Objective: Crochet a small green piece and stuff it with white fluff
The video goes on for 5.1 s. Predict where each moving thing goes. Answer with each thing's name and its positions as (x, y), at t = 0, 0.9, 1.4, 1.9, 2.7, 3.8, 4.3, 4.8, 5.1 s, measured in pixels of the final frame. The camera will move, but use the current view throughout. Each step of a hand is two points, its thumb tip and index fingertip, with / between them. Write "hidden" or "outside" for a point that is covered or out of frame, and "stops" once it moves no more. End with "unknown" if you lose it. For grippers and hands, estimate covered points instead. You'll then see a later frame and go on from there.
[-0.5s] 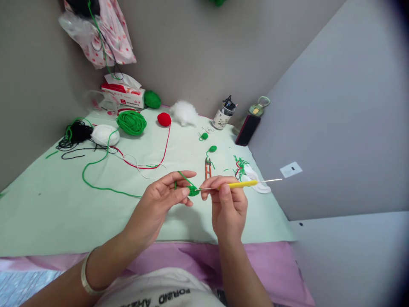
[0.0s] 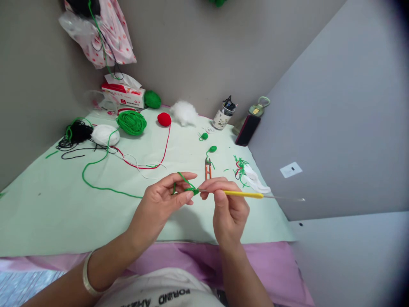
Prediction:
yellow-handled crochet hook: (244, 194) (241, 193) (214, 246) (237, 219) (204, 240) (242, 195) stops
left hand: (196, 190)/(196, 176) (194, 186)/(195, 174) (191, 185)/(188, 166) (191, 184)/(189, 166) (195, 187)/(193, 166) (190, 185)/(194, 182) stops
right hand: (217, 190)/(206, 192) (218, 188)/(208, 191) (196, 203)/(185, 200) (207, 200)/(197, 196) (190, 202)/(184, 194) (218, 185)/(211, 183) (219, 186)/(210, 186) stops

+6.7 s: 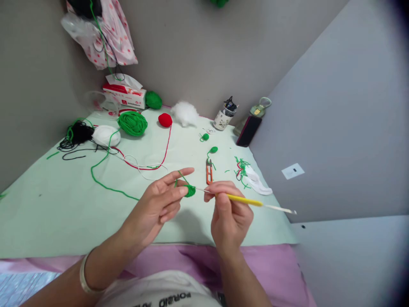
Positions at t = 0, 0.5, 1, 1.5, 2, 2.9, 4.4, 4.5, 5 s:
yellow-handled crochet hook: (245, 200) (236, 196) (234, 193) (226, 205) (229, 190) (233, 232) (235, 185) (237, 186) (229, 214)
left hand: (193, 187)/(195, 171) (198, 193)/(196, 170) (202, 193)/(199, 174) (197, 185)/(195, 165) (201, 190)/(198, 169) (194, 189)/(192, 174) (196, 189)/(198, 177) (195, 190)/(197, 177) (194, 187)/(197, 174)
right hand: (217, 193)/(206, 192) (212, 190)/(204, 190) (208, 187)/(201, 187) (204, 188)/(196, 186) (208, 183)/(201, 183) (205, 204)/(195, 199) (218, 183)/(208, 188) (218, 185)/(208, 189) (206, 195)/(196, 191)

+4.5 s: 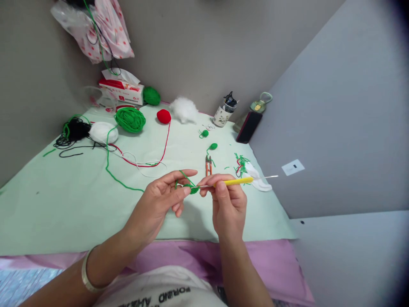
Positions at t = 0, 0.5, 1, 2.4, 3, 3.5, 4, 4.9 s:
yellow-handled crochet hook: (238, 182) (229, 210) (210, 222) (235, 196) (234, 187) (216, 221) (235, 194) (236, 185)
right hand: (218, 181)/(207, 185) (206, 191)/(196, 187) (200, 190)/(192, 184) (207, 186)/(198, 184) (212, 181)/(203, 182) (199, 195)/(190, 189) (206, 187)/(197, 185) (215, 180)/(207, 181)

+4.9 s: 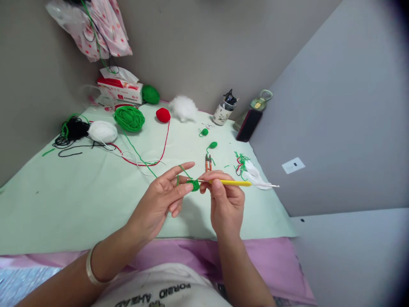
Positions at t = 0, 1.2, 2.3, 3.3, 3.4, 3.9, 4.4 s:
yellow-handled crochet hook: (235, 183) (247, 187) (242, 186) (240, 186) (234, 186) (242, 181) (218, 234)
right hand: (214, 178)/(205, 180) (225, 182)/(215, 183) (220, 183)/(209, 186) (221, 182)/(213, 183) (215, 182)/(207, 183) (223, 180)/(214, 183) (203, 198)/(195, 191)

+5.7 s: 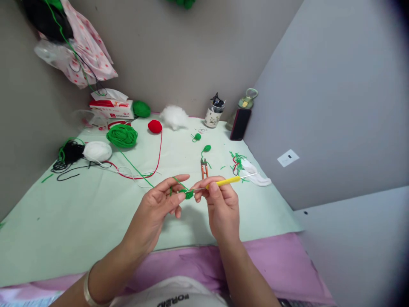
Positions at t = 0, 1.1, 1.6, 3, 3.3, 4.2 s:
yellow-handled crochet hook: (226, 182) (208, 226) (228, 189) (219, 177) (212, 210) (220, 191)
small green crochet piece: (189, 194) (183, 191) (185, 189) (182, 191) (176, 189) (177, 187)
left hand: (189, 190)/(189, 177) (191, 191)/(191, 178) (188, 188)/(186, 172) (183, 188)/(184, 175) (180, 189)/(176, 171) (178, 184)/(181, 177)
right hand: (211, 182)/(201, 187) (195, 200)/(186, 194) (205, 185)/(196, 188) (204, 178)/(194, 183) (190, 199)/(179, 191) (196, 186)/(188, 184)

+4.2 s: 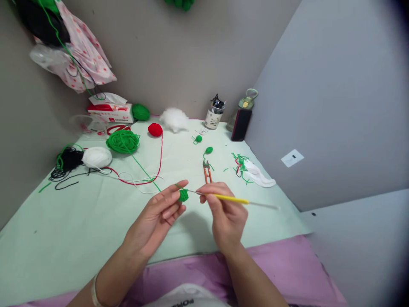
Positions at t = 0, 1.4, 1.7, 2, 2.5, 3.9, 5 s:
yellow-handled crochet hook: (231, 199) (224, 195) (226, 212) (227, 190) (229, 208) (230, 201) (223, 220)
small green crochet piece: (183, 195) (188, 199) (187, 198) (190, 197) (182, 196) (184, 197) (191, 202)
left hand: (184, 192)/(187, 184) (191, 196)/(188, 180) (186, 192)/(191, 184) (190, 197)/(189, 183) (186, 196)/(183, 180) (186, 192)/(190, 184) (191, 197)/(191, 183)
right hand: (205, 194)/(196, 192) (200, 193)/(191, 193) (202, 198)/(192, 194) (204, 188)/(196, 190) (200, 200)/(190, 196) (204, 195)/(196, 192) (201, 204)/(191, 198)

